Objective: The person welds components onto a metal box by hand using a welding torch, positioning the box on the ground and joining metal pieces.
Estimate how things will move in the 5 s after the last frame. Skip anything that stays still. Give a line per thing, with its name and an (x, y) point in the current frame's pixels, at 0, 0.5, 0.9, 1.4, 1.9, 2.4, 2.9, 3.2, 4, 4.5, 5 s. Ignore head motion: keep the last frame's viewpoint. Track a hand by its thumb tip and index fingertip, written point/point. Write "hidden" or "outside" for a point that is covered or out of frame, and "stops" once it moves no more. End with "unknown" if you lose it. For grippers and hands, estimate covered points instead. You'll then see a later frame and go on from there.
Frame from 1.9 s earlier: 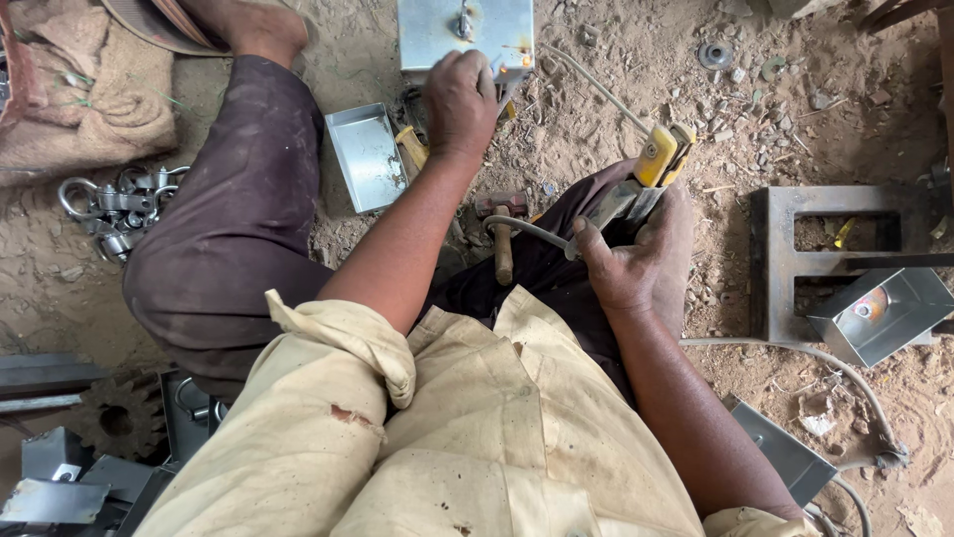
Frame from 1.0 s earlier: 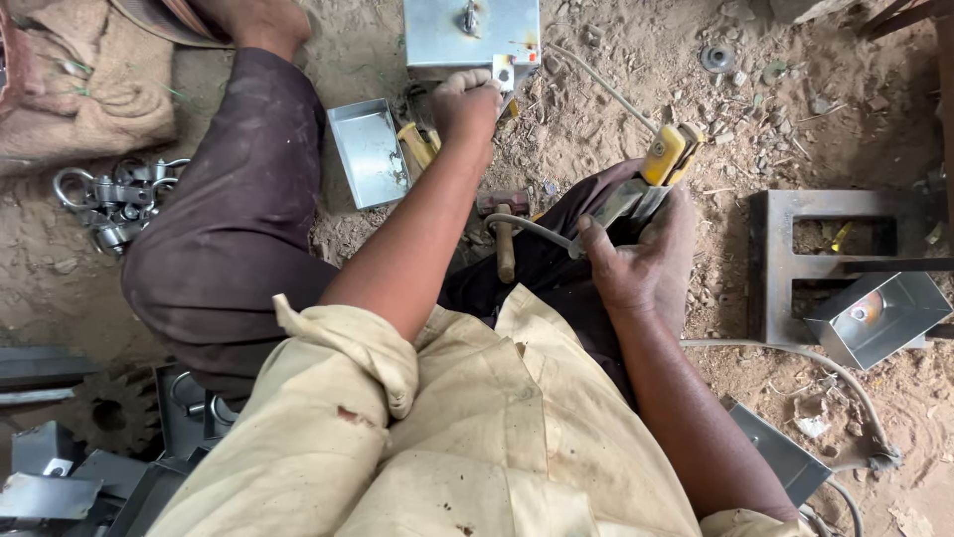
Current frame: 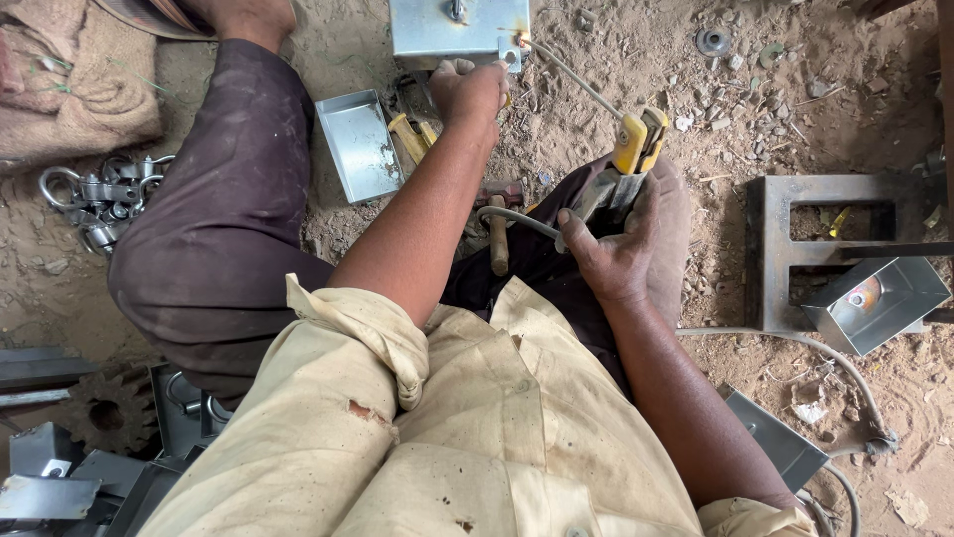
yellow electrode holder with welding rod: (626, 169) (625, 168) (625, 166) (633, 172) (614, 165) (608, 162) (605, 159) (608, 158) (614, 158) (591, 167) (546, 191)
left hand: (499, 68)/(478, 66) (482, 74)/(476, 68) (484, 75)/(474, 67) (498, 69)/(475, 68) (497, 68)/(483, 77) (452, 166)/(449, 173) (461, 172)/(458, 175) (464, 170)/(461, 176) (471, 269)/(463, 265) (466, 273)/(457, 270) (469, 273)/(459, 271)
right hand: (568, 225)/(649, 170) (565, 218)/(632, 163) (565, 214)/(638, 160) (570, 222)/(626, 173) (559, 220)/(619, 162) (551, 213)/(601, 158) (551, 210)/(600, 160) (552, 212)/(594, 166) (559, 208)/(609, 181) (538, 210)/(581, 165) (518, 221)/(558, 168)

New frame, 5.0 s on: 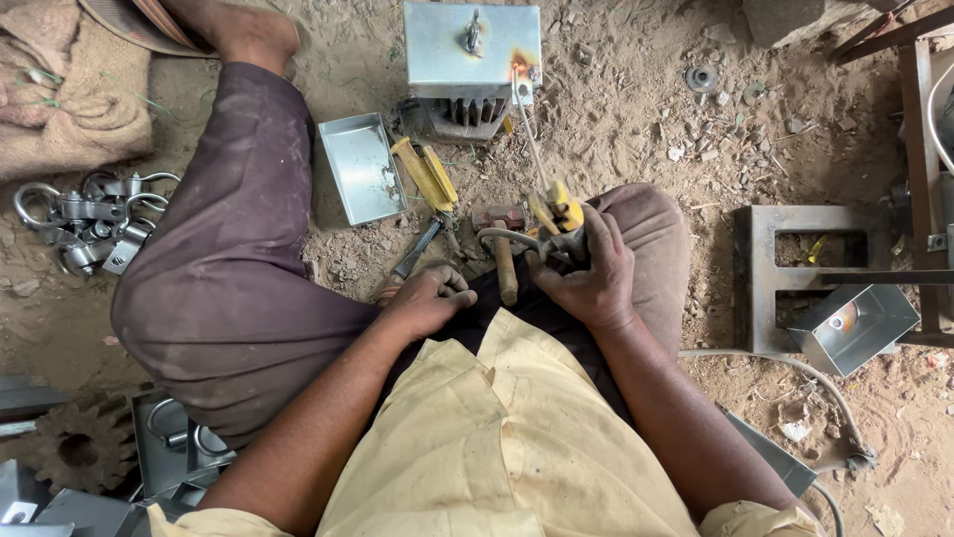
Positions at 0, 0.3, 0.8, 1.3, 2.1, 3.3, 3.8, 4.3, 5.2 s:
yellow electrode holder with welding rod: (563, 224) (554, 222) (550, 223) (553, 222) (557, 223) (598, 213) (689, 202) (726, 235) (695, 211)
left hand: (475, 298)/(463, 296) (475, 298)/(464, 296) (476, 297)/(464, 296) (475, 297)/(464, 297) (475, 297)/(464, 294) (475, 293)/(463, 291) (384, 108)/(376, 104) (382, 73)/(389, 35) (434, 32)/outside
right hand: (533, 252)/(578, 202) (531, 259)/(568, 203) (533, 263)/(566, 204) (534, 264)/(570, 203) (531, 261)/(567, 205) (549, 248)/(598, 202) (624, 233)/(680, 205) (702, 247)/(722, 217) (676, 219)/(684, 203)

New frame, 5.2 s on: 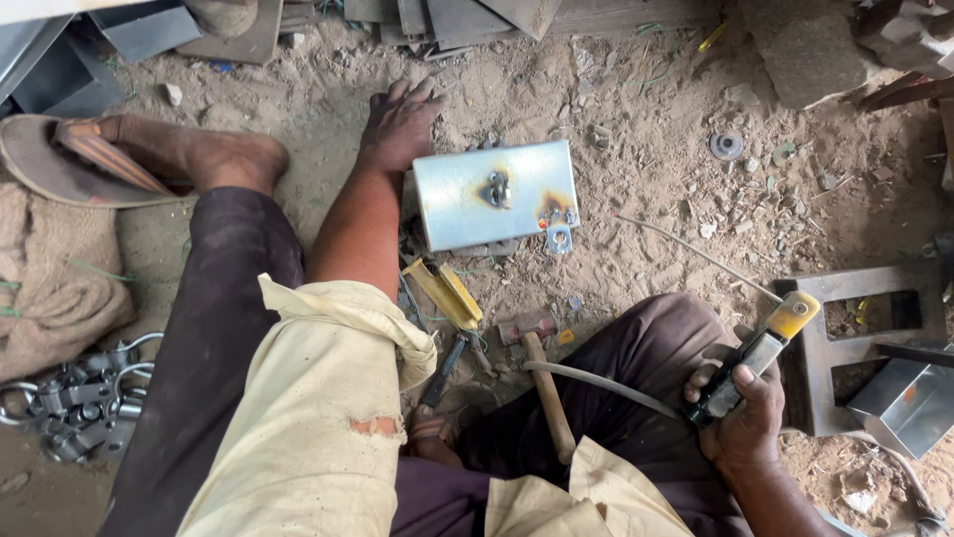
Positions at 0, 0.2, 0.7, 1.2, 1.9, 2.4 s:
yellow electrode holder with welding rod: (760, 354) (756, 351) (779, 343) (797, 368) (786, 414) (759, 418)
small metal tab with hole: hidden hidden (403, 100) (406, 103) (419, 136) (425, 164)
left hand: (430, 149)/(444, 92) (414, 135)/(450, 99) (391, 111)/(375, 80) (398, 110)/(408, 81) (414, 141)/(408, 115) (426, 170)/(420, 142)
right hand: (742, 371)/(742, 334) (740, 370)/(739, 331) (760, 362)/(760, 321) (771, 391)/(778, 349) (748, 471)/(754, 365) (704, 474)/(728, 367)

